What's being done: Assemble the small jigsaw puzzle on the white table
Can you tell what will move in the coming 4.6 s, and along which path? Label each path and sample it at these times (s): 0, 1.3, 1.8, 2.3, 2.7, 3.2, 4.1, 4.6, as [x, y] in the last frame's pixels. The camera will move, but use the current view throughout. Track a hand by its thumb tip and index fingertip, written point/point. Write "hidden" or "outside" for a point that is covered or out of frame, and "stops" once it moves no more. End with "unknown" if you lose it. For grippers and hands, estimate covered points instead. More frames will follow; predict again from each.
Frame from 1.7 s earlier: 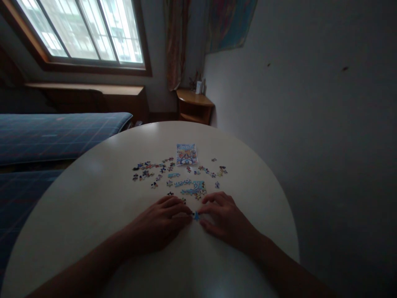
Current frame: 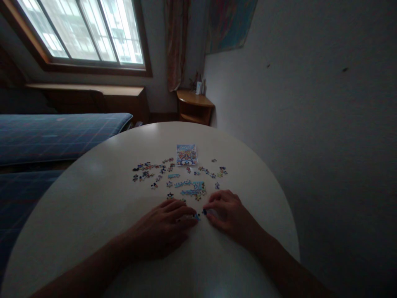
navy and white puzzle piece: [205, 211] [205, 209] [204, 210] [213, 211] [210, 211] hidden hidden hidden

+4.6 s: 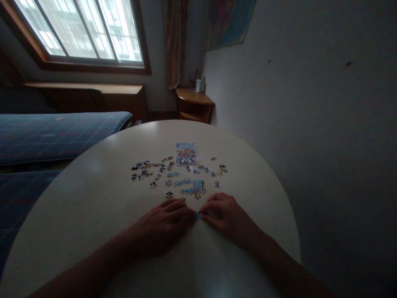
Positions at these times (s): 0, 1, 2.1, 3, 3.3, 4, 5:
left hand: [187, 228]/[198, 223] [187, 228]/[199, 223] [185, 212]/[192, 210] [194, 215]/[199, 214] [194, 225]/[204, 218] [176, 206]/[177, 209] [188, 249]/[205, 225]
right hand: [202, 216]/[199, 212] [205, 215]/[197, 209] [201, 218]/[196, 212] [206, 216]/[201, 211] [205, 217]/[201, 211] [195, 215]/[191, 211] [207, 209]/[206, 205]

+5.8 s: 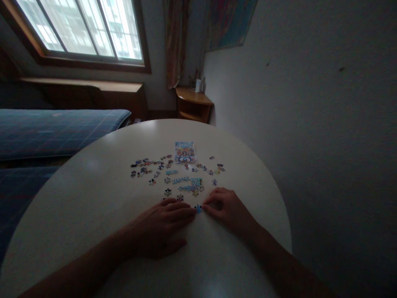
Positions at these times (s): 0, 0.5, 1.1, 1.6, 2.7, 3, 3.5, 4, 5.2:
left hand: [183, 240]/[200, 219] [182, 239]/[199, 220] [182, 240]/[199, 220] [183, 230]/[195, 217] [183, 227]/[196, 222] [174, 207]/[183, 204] [139, 170]/[141, 165] [160, 167]/[160, 167] [159, 168]/[161, 167]
right hand: [203, 207]/[204, 207] [202, 211]/[200, 207] [203, 210]/[201, 209] [202, 214]/[196, 208] [215, 169]/[211, 167] [211, 174]/[209, 170] [213, 167]/[211, 164] [215, 165]/[212, 162] [216, 166]/[214, 163]

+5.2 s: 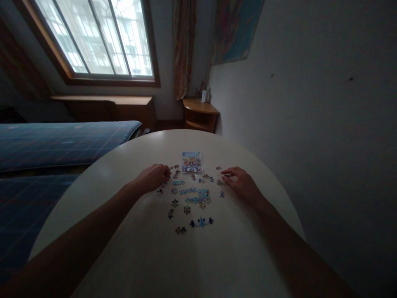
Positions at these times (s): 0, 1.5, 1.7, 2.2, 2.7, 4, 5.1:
light blue puzzle piece: [202, 222] [202, 222] [202, 222] [202, 221] [203, 222] [208, 226] [209, 226]
red and dark blue puzzle piece: [168, 174] [196, 199] [199, 201] [213, 211] [208, 215] [201, 217] [207, 218]
left hand: [167, 178]/[169, 177] [195, 199]/[193, 200] [195, 204]/[194, 204] [213, 262]/[217, 237] [215, 267]/[215, 239] [223, 282]/[218, 246] [224, 282]/[219, 246]
right hand: [224, 177]/[221, 174] [196, 207]/[191, 196] [202, 205]/[198, 200] [214, 212]/[215, 212] [209, 213]/[207, 213] [203, 218]/[199, 211] [209, 218]/[205, 215]

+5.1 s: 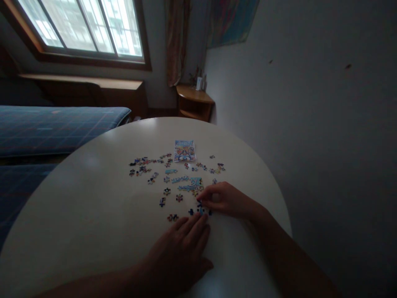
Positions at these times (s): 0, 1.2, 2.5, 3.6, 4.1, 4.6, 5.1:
red and dark blue puzzle piece: [200, 204] [196, 192] [192, 195] stops
left hand: [214, 262]/[211, 230] [186, 200]/[188, 194] [186, 195]/[186, 197] stops
right hand: [201, 205]/[198, 202] [199, 196]/[200, 192] [195, 199]/[191, 191] [195, 197]/[191, 191] [196, 194]/[190, 189] stops

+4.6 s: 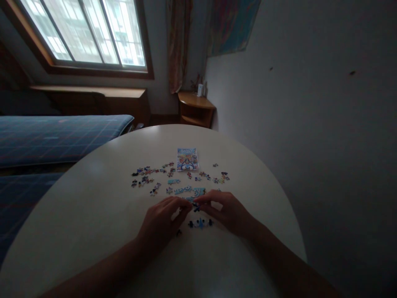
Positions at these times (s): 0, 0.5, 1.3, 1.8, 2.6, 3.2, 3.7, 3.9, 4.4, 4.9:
red and dark blue puzzle piece: [195, 206] [195, 206] [197, 205] [199, 209] [200, 210] [199, 208] [202, 203] [207, 198] [216, 198] hidden
left hand: [188, 206]/[189, 209] [188, 208]/[188, 210] [192, 209]/[191, 208] [188, 211]/[192, 211] [191, 228]/[200, 225] [192, 228]/[200, 226] [142, 177]/[141, 178] [148, 189]/[146, 191] [152, 195]/[152, 193] [155, 194]/[157, 195]
right hand: [200, 207]/[193, 202] [201, 206]/[191, 202] [200, 213]/[194, 203] [201, 217]/[195, 205] [202, 215]/[199, 209] [201, 214]/[201, 212] [203, 204]/[202, 205] [209, 198]/[209, 200] [220, 202]/[222, 205] [207, 203]/[204, 204]

